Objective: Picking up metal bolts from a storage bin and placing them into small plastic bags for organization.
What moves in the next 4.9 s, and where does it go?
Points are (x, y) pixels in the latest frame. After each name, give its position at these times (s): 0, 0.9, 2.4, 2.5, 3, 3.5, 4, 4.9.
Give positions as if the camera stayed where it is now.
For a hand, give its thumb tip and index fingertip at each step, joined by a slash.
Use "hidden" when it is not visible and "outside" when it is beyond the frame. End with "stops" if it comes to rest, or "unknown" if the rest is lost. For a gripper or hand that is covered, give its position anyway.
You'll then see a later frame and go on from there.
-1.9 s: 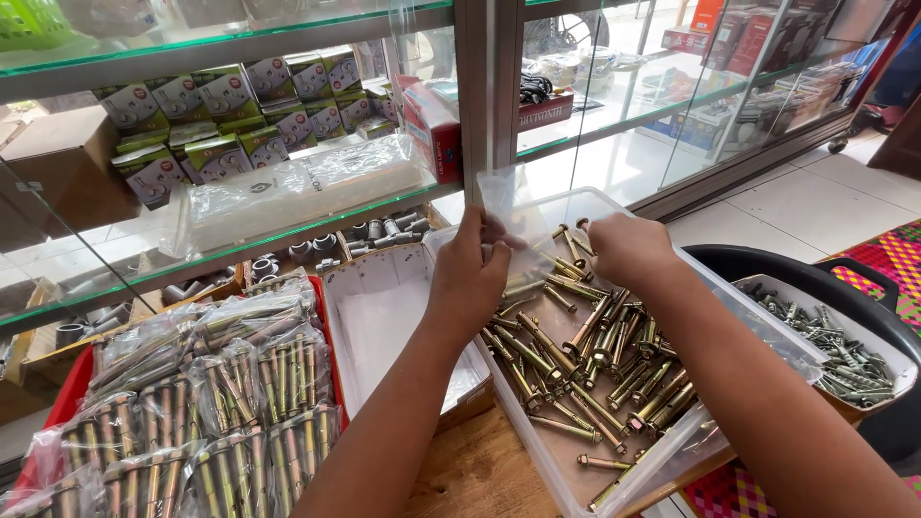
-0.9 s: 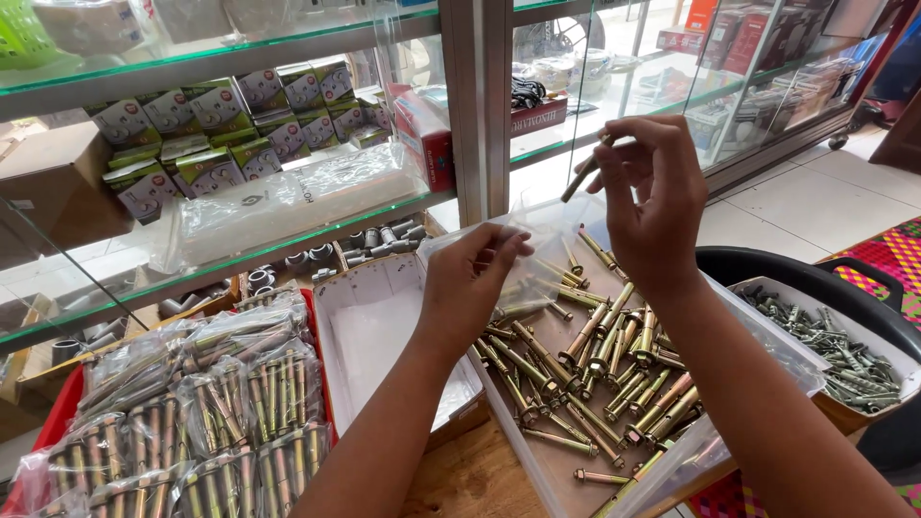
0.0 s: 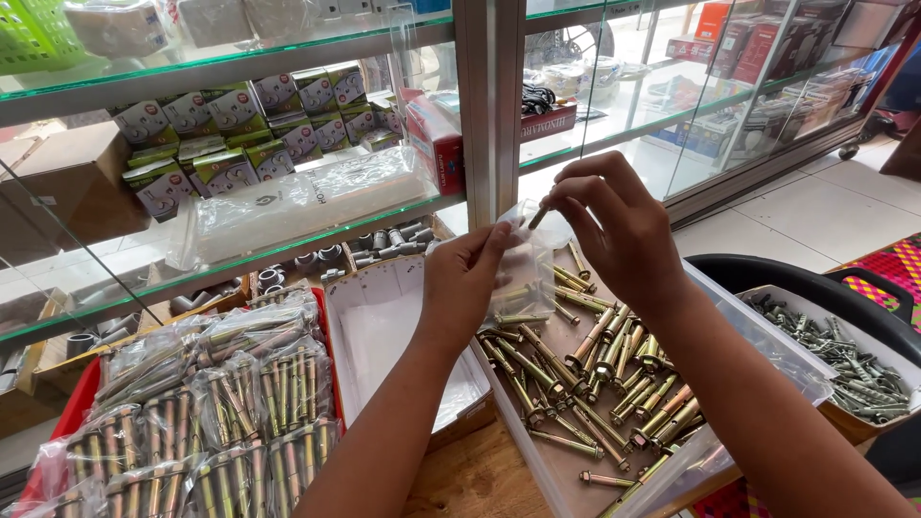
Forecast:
small clear plastic bag of bolts: (521, 273) (501, 267) (532, 199) (532, 199) (524, 200) (514, 191) (510, 184) (549, 211)
gold metal anchor bolt: (543, 211) (519, 300) hidden hidden hidden hidden hidden hidden
left hand: (509, 228)/(520, 225) (477, 219)/(496, 219) (528, 247)/(518, 243) (524, 246)/(519, 242) (500, 236)/(496, 227) (495, 237)/(491, 228) (500, 232)/(490, 227) (516, 251)/(505, 235)
right hand: (553, 195)/(547, 200) (509, 261)/(514, 190) (539, 254)/(542, 220) (542, 252)/(539, 222) (572, 261)/(572, 273) (578, 277)/(569, 272) (529, 326)/(531, 320) (600, 192)/(609, 148)

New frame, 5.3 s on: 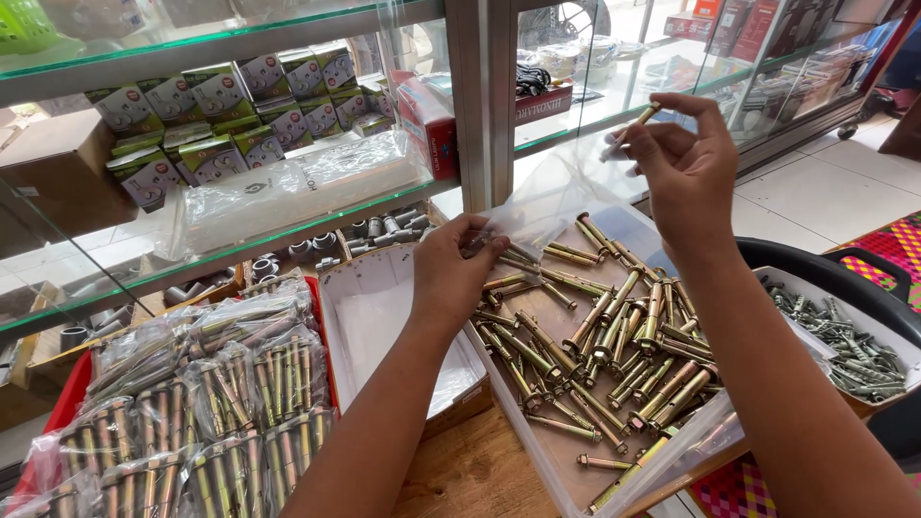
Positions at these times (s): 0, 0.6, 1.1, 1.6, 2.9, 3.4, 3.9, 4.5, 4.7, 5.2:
small clear plastic bag of bolts: (547, 206) (535, 207) (541, 220) (534, 220) (525, 270) (527, 251) (526, 205) (516, 172) stops
gold metal anchor bolt: (632, 129) (575, 165) (581, 161) (563, 165) (534, 270) (539, 287) (537, 238) (528, 228) (537, 221) (532, 206)
left hand: (507, 241)/(498, 231) (511, 242)/(502, 225) (514, 246)/(509, 230) (511, 238)/(511, 238) (515, 227)/(523, 226) (483, 214)/(497, 210) (485, 216)/(518, 204) (524, 253)/(502, 234) (527, 256)/(514, 236) (520, 240)/(515, 228)
right hand: (629, 129)/(651, 104) (572, 168)/(597, 135) (577, 162)/(595, 156) (560, 180)/(572, 156) (547, 239)/(537, 246) (541, 300)/(529, 296) (560, 219)/(545, 220) (549, 213)/(539, 220) (537, 216)/(547, 199) (553, 201)/(554, 184)

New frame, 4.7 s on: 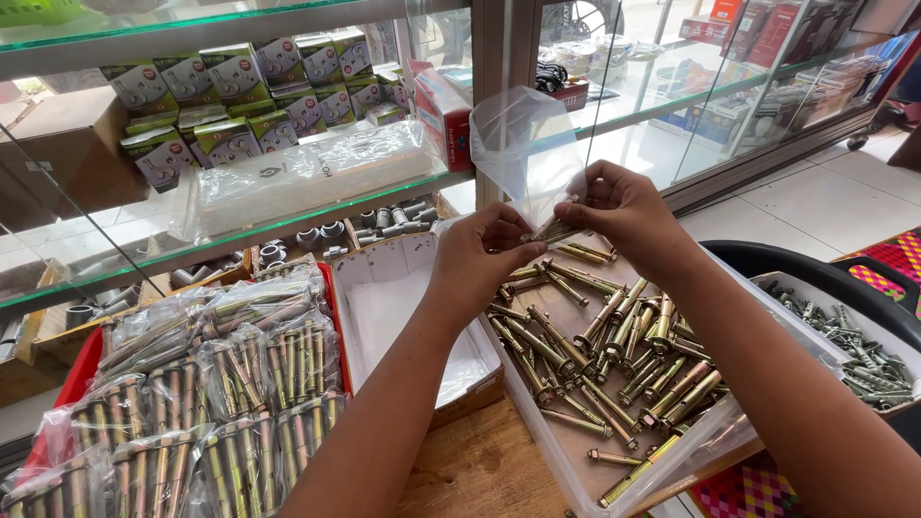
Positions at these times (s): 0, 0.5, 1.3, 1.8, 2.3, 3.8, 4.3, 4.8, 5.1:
small clear plastic bag of bolts: (532, 170) (530, 165) (524, 175) (519, 187) (534, 196) (553, 238) (491, 216) (507, 214) (506, 210)
left hand: (545, 249)/(531, 229) (538, 234)/(533, 222) (529, 228)/(528, 218) (523, 233)/(528, 226) (523, 224)/(521, 212) (528, 231)/(523, 240) (467, 200)/(475, 209) (484, 198)/(493, 208) (481, 198)/(491, 207)
right hand: (555, 210)/(565, 194) (572, 196)/(573, 179) (548, 208)/(552, 209) (535, 244)/(534, 209) (535, 246)/(538, 221) (533, 256)/(534, 258) (535, 307)/(548, 299) (525, 317)/(526, 309) (529, 308)/(523, 297)

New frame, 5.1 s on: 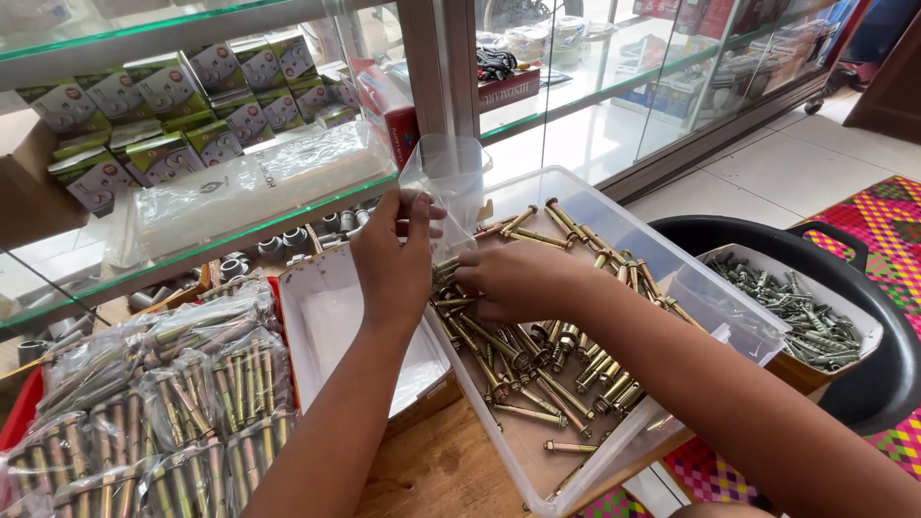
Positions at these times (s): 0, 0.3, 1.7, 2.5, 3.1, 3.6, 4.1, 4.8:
small clear plastic bag of bolts: (446, 209) (449, 211) (474, 261) (480, 240) (440, 194) (472, 162) (411, 166) (489, 216)
gold metal anchor bolt: hidden (507, 195) (473, 225) (475, 233) (475, 238) (474, 217) hidden hidden
left hand: (419, 198)/(431, 206) (425, 201)/(431, 198) (458, 204)/(468, 213) (491, 258)/(477, 234) (457, 205)/(442, 191) (471, 231)/(459, 213) (422, 205)/(426, 198) (460, 209)/(478, 222)
right hand: (482, 304)/(477, 293) (518, 196)/(522, 186) (482, 220)/(473, 212) (506, 191)/(478, 186) (498, 239)/(484, 231) (490, 228)/(488, 223) (527, 258)/(541, 261) (545, 152)/(538, 143)

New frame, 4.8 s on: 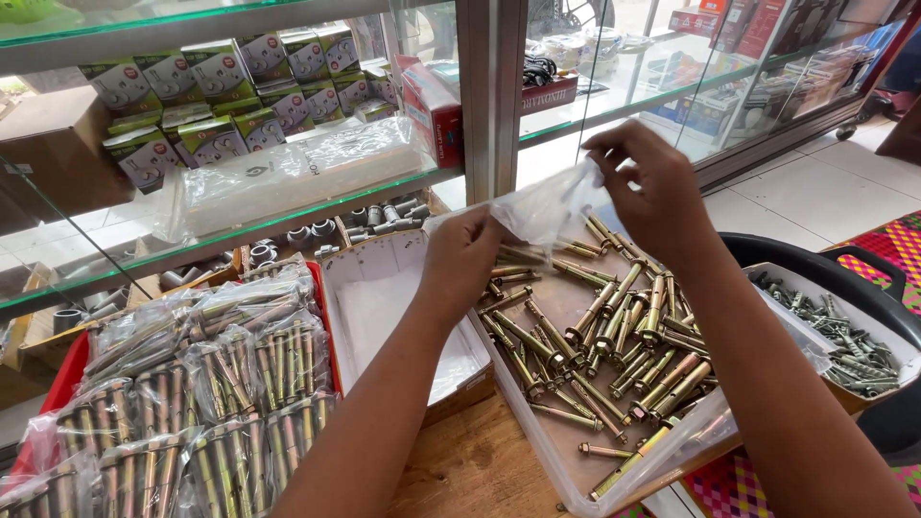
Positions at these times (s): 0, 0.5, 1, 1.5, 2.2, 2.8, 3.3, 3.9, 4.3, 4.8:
small clear plastic bag of bolts: (535, 216) (550, 234) (538, 248) (533, 257) (541, 256) (528, 251) (528, 257) (510, 207) (510, 180) (543, 175)
gold metal anchor bolt: (583, 177) (635, 157) (553, 212) (530, 223) (549, 213) (540, 214) (532, 229) (523, 245) (521, 228) (530, 216)
left hand: (509, 208)/(522, 221) (523, 219)/(539, 245) (536, 225)/(541, 223) (523, 223)/(546, 249) (538, 218)/(537, 230) (521, 209)/(539, 227) (529, 227)/(536, 224) (536, 210)/(497, 184) (528, 244)/(502, 197) (526, 232)/(488, 192)
right hand: (597, 156)/(591, 147) (670, 119)/(653, 104) (548, 189)/(537, 179) (532, 247)/(534, 218) (546, 215)/(536, 187) (552, 211)/(541, 187) (551, 206)/(531, 219) (546, 237)/(534, 235) (553, 220)/(550, 206) (549, 231)/(544, 206)

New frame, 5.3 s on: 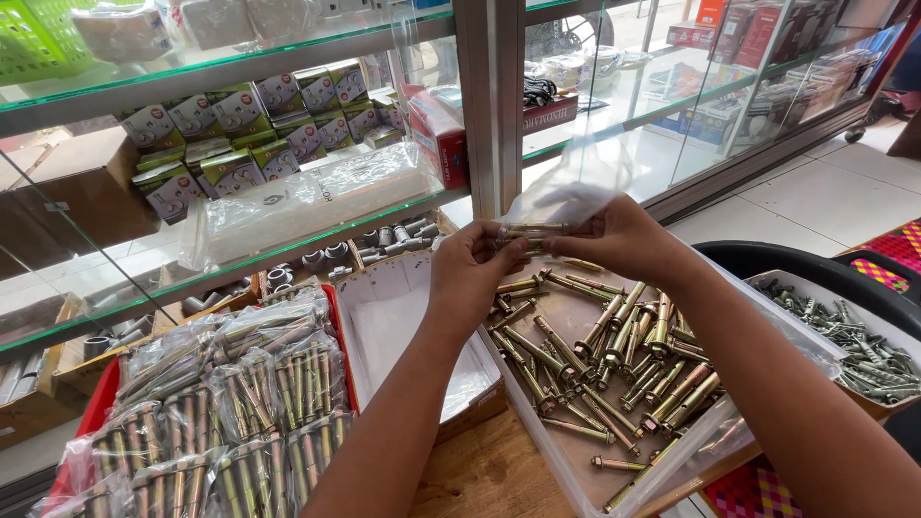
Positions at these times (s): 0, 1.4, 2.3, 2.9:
small clear plastic bag of bolts: (558, 201) (559, 233) (525, 243) (532, 247)
left hand: (530, 242)/(517, 237) (526, 238)/(519, 229) (546, 270)/(502, 215) (532, 255)/(506, 225)
right hand: (549, 252)/(540, 208) (551, 236)/(556, 238) (537, 275)/(547, 263) (545, 240)/(543, 224)

